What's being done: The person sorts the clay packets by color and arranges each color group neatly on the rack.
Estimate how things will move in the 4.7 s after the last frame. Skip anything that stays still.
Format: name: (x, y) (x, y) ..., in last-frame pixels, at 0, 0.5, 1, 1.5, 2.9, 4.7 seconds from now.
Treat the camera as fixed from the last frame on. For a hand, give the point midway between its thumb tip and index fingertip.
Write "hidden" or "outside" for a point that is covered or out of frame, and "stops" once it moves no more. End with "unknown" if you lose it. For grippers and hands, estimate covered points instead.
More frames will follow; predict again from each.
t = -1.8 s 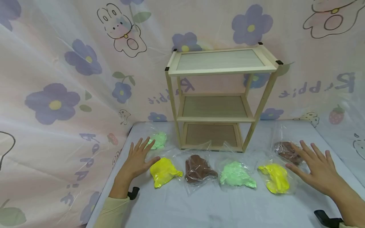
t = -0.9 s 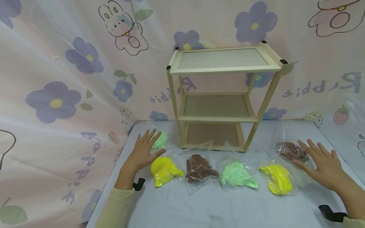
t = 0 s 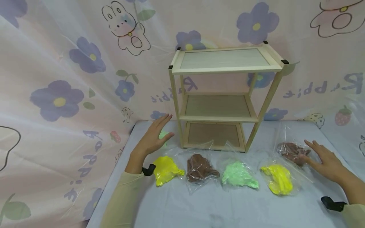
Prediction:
brown clay packet: (293, 152) (293, 152) (293, 152) (290, 151) (285, 146) (297, 106)
left hand: (174, 124) (176, 117) (179, 113) (180, 113) stops
right hand: (308, 148) (311, 151) (310, 156) (307, 158) (303, 153) (319, 119)

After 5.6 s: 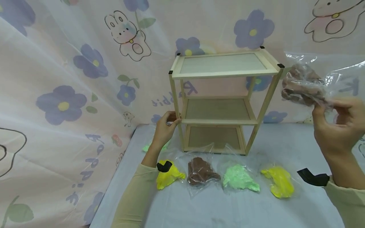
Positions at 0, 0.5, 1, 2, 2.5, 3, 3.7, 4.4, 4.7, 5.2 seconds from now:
brown clay packet: hidden hidden hidden (219, 56) (205, 53) (196, 55) (192, 61) stops

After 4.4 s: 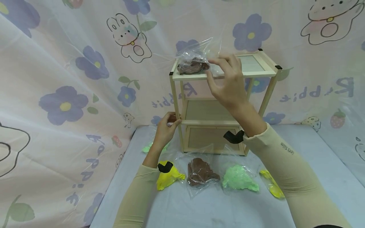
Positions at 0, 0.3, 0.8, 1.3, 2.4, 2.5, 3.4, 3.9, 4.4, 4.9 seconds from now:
right hand: (210, 64) (216, 72) (219, 95) (219, 116) (216, 161) (216, 166) (214, 179) stops

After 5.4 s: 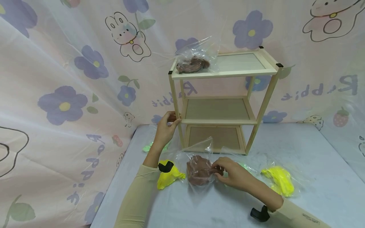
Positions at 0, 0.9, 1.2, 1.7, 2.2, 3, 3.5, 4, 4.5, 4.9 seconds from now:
brown clay packet: (200, 170) (209, 162) (215, 150) (225, 130) (235, 101) (241, 61) (241, 53) (238, 53) (238, 59) (238, 60)
right hand: (215, 174) (227, 164) (236, 155) (250, 134) (264, 106) (270, 64) (267, 54) (263, 53) (259, 55) (258, 54)

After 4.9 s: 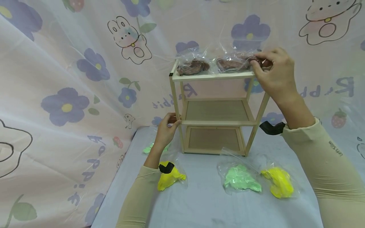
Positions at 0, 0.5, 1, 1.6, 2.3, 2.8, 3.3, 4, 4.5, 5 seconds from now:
right hand: (257, 57) (261, 56) (268, 62) (275, 83) (260, 124) (255, 145) (252, 164) (254, 181) (254, 185) (254, 185)

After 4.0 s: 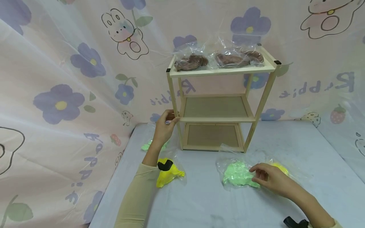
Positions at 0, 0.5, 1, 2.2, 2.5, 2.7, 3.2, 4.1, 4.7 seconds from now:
green clay packet: (239, 174) (239, 174) (239, 174) (228, 173) (226, 166) (225, 161) (224, 147) (213, 120) (206, 108)
right hand: (253, 178) (253, 182) (253, 182) (242, 178) (242, 172) (241, 167) (243, 156) (230, 126) (221, 115)

